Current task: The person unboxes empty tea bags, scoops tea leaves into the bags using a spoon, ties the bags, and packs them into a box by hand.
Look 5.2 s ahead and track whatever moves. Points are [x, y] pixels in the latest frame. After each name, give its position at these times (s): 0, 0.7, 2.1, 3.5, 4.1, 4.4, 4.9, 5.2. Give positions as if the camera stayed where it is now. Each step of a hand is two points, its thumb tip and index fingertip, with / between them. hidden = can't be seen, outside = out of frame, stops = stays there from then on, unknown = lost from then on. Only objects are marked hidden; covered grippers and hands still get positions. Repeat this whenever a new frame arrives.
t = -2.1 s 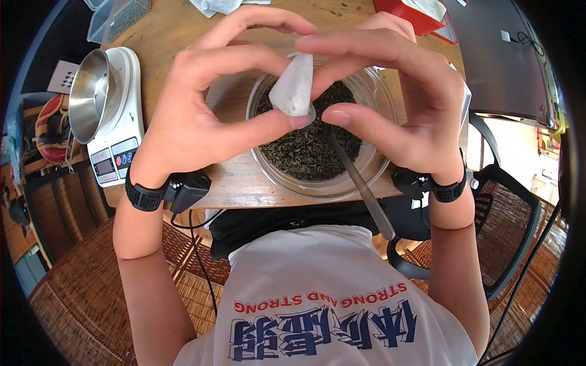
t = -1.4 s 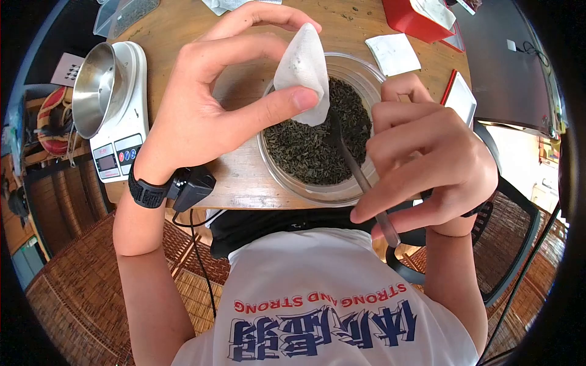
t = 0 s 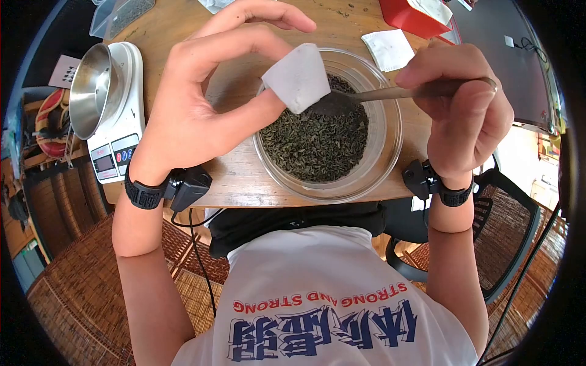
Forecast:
white drawstring tea bag: [298, 78] [309, 72] [299, 96] [300, 77] [299, 81] [298, 69] stops
metal spoon: [394, 92] [386, 90] [401, 120] [354, 119] [339, 120] [394, 85] [372, 79] [383, 133]
left hand: [279, 98]/[287, 75] [285, 98]/[294, 71] [276, 87]/[281, 71] [272, 92]/[286, 76] [274, 94]/[284, 73] [280, 92]/[286, 76] [282, 90]/[289, 78] [280, 84]/[288, 74]
right hand: [490, 104]/[421, 79] [478, 117]/[402, 76] [503, 160]/[422, 107] [362, 172]/[366, 122] [357, 164]/[360, 117] [436, 36]/[405, 54] [394, 20]/[376, 61] [468, 106]/[411, 107]

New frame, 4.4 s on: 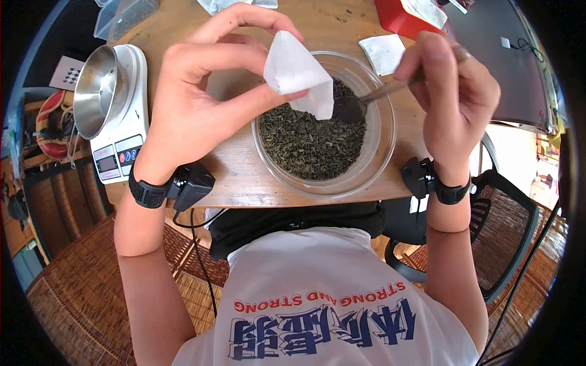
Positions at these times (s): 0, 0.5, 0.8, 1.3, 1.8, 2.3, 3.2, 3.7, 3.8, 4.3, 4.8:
white drawstring tea bag: [299, 73] [299, 74] [302, 72] [306, 76] [307, 74] [307, 75] [291, 109] [326, 83] [332, 83] [327, 105] [324, 108]
metal spoon: [389, 88] [369, 83] [378, 133] [394, 108] [383, 88] [378, 102] [377, 111] [367, 114] [364, 116] [345, 149] [348, 148]
left hand: [281, 95]/[288, 80] [284, 93]/[290, 82] [282, 88]/[289, 78] [282, 91]/[290, 81] [283, 92]/[295, 79] [285, 92]/[298, 79] [286, 111]/[305, 87] [289, 97]/[289, 85] [291, 99]/[290, 92] [296, 120]/[287, 106] [297, 124]/[286, 109]
right hand: [428, 40]/[400, 59] [389, 27]/[372, 65] [455, 104]/[404, 108] [454, 114]/[419, 102] [403, 37]/[389, 74] [388, 76]/[391, 93] [324, 103]/[295, 69] [376, 81]/[383, 61] [377, 82]/[384, 36] [356, 105]/[372, 99] [362, 114]/[367, 98]

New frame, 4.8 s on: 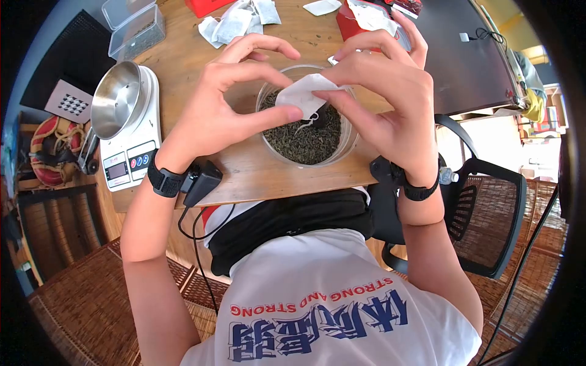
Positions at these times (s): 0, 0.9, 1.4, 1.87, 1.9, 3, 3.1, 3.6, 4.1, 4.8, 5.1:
white drawstring tea bag: [305, 95] [299, 78] [295, 78] [295, 79] [295, 79] [294, 78] [294, 77] [293, 77] [294, 77] [298, 82] [299, 84]
metal spoon: [324, 116] [352, 84] [343, 78] [324, 102] [324, 101] [339, 86] [331, 87] [333, 97] [336, 83] stops
left hand: [288, 112]/[280, 102] [279, 94]/[259, 92] stops
right hand: [329, 95]/[330, 81] [367, 70]/[367, 74] [371, 38]/[358, 60] [342, 121]/[340, 110] [344, 120]/[341, 108] [373, 91]/[359, 89] [361, 81]/[353, 85] [366, 101]/[354, 100] [354, 60]/[350, 71] [348, 71]/[349, 82] [345, 66]/[346, 76]

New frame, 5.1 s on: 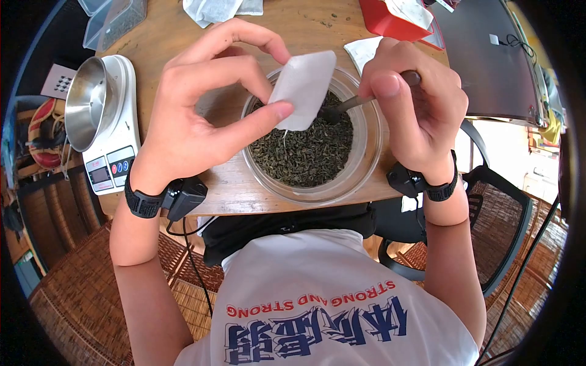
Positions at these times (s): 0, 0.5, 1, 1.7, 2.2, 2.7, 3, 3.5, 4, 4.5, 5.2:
white drawstring tea bag: [302, 89] [310, 109] [303, 119] [308, 124] [313, 127] [307, 120] [304, 117] [298, 110] [299, 111] stops
metal spoon: [359, 100] [375, 95] [379, 93] [366, 111] [357, 123] [371, 105] [381, 92] [376, 88] [376, 91] stops
left hand: [272, 109]/[250, 107] [287, 131]/[275, 119] [272, 119]/[287, 67] [295, 196]/[293, 188] [344, 157]/[344, 147] unknown
right hand: [373, 75]/[371, 86] [332, 102]/[329, 58] [341, 96]/[341, 82] [338, 93]/[340, 78] [352, 92]/[369, 87] unknown

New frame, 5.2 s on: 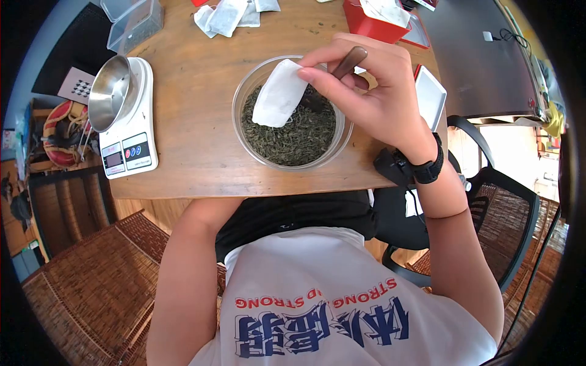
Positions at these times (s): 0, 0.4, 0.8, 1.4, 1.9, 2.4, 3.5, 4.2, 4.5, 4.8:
left hand: [286, 171]/[289, 160] [289, 202]/[294, 184] outside/[168, 346] unknown

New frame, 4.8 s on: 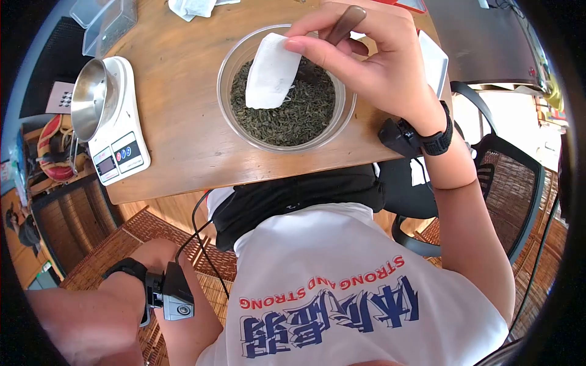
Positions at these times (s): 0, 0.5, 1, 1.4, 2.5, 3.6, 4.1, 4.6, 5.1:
white drawstring tea bag: [272, 72] [272, 71] [271, 73] [272, 72] [270, 71] [262, 58] stops
metal spoon: [332, 39] [333, 39] [335, 40] [335, 40] [339, 41] [333, 43] [333, 46] [338, 52] [344, 55]
right hand: [298, 48]/[301, 40] [302, 39]/[306, 35] [301, 46]/[312, 42] [299, 45]/[307, 40] [302, 51]/[301, 43] [403, 48]/[352, 26] [408, 55]/[358, 23] [487, 68]/[368, 27] [473, 38]/[378, 39]

